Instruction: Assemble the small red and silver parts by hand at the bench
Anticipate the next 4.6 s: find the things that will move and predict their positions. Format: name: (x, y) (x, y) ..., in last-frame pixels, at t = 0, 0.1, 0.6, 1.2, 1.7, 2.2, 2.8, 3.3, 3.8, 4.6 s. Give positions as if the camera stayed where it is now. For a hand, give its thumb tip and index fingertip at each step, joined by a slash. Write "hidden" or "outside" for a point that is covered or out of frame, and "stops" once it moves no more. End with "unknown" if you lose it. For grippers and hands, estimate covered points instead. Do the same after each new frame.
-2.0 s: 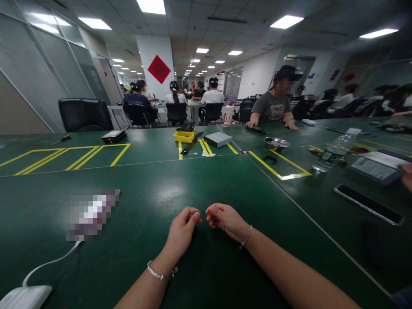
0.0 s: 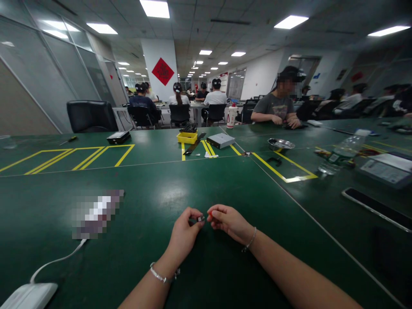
small red plastic cap: (210, 215) (210, 214) (208, 219) (211, 218) (210, 217) (209, 219) (209, 224) (208, 220) (209, 221) (210, 216)
left hand: (202, 222)/(201, 218) (202, 222)/(201, 219) (199, 215)/(202, 212) (203, 220)/(203, 216) (202, 218)/(204, 215) (201, 217)/(204, 215) (201, 220)/(202, 216) (200, 223)/(201, 218) (200, 221)/(200, 216) (198, 214)/(203, 223)
right hand: (213, 213)/(210, 213) (212, 212)/(210, 214) (210, 217)/(210, 220) (212, 217)/(212, 218) (211, 215)/(210, 219) (211, 221)/(209, 218) (212, 231)/(210, 223) (211, 223)/(209, 219) (211, 225)/(209, 220) (213, 215)/(210, 216)

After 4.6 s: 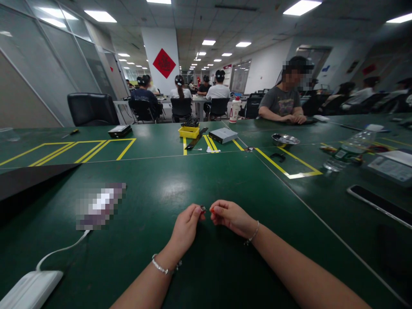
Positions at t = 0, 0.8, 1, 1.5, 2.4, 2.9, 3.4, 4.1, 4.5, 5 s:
small silver metal connector: (203, 209) (204, 215) (205, 214) (203, 211) (210, 220) (206, 214) (204, 213) (205, 210) (204, 211) (206, 215)
left hand: (200, 208)/(204, 217) (204, 220)/(204, 215) (205, 219)/(205, 214) (200, 209)/(203, 219) (209, 226)/(210, 221) (205, 219)/(204, 212) (205, 218)/(206, 209) (204, 215)/(206, 210) (205, 216)/(203, 213) (206, 220)/(202, 215)
right hand: (214, 210)/(212, 211) (216, 207)/(213, 207) (215, 210)/(214, 207) (213, 223)/(211, 216) (218, 214)/(218, 207) (215, 227)/(215, 215) (217, 211)/(214, 208) (217, 217)/(217, 209) (215, 218)/(214, 212) (216, 209)/(212, 208)

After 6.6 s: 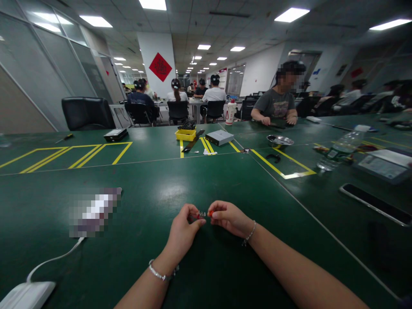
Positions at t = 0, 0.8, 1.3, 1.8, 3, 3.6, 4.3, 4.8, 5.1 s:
right hand: (213, 218)/(212, 211) (213, 224)/(211, 215) (213, 214)/(213, 210) (212, 218)/(213, 213) (212, 217)/(212, 213) (213, 213)/(210, 209) (214, 207)/(210, 210) (209, 210)/(209, 212) (206, 211)/(206, 214)

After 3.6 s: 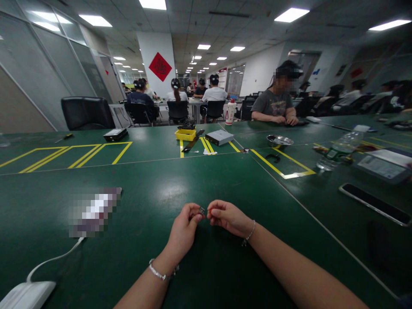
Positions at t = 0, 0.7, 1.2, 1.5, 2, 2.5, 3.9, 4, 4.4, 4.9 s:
small silver metal connector: (202, 210) (201, 211) (203, 214) (203, 215) (201, 214) (200, 214) (298, 194) (298, 194) (298, 194) (267, 202)
small red plastic cap: (209, 214) (210, 208) (207, 211) (206, 211) (204, 209) (202, 209) (294, 192) stops
right hand: (212, 212)/(210, 209) (214, 207)/(210, 209) (209, 210)/(209, 212) (206, 211)/(206, 214) (210, 206)/(202, 210) (205, 213)/(201, 215) (238, 191)/(234, 185) (216, 210)/(211, 196) (253, 188)/(252, 182) (293, 192)/(294, 192)

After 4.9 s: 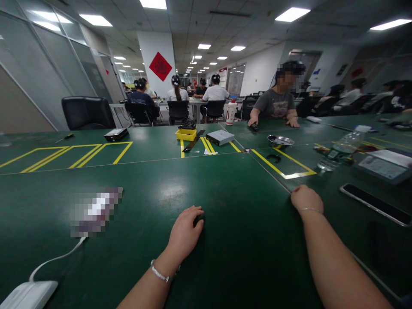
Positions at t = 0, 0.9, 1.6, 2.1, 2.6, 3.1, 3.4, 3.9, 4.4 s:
small silver metal connector: (268, 202) (201, 220) (202, 216) (202, 214) (198, 209) (200, 213) (201, 211) (196, 207) (196, 209)
small red plastic cap: (295, 193) (295, 193) hidden hidden (204, 208) (206, 210) stops
left hand: (201, 220)/(205, 212) (205, 224)/(206, 217) (203, 219)/(205, 214) (202, 218)/(201, 212) (198, 213)/(202, 214) (201, 218)/(199, 215) (201, 217)/(198, 216) (196, 211)/(197, 212) (193, 209)/(199, 219)
right hand: (293, 192)/(295, 192) (204, 220)/(202, 218) (289, 194)/(285, 192) (238, 192)/(237, 192) (206, 210)/(205, 206) stops

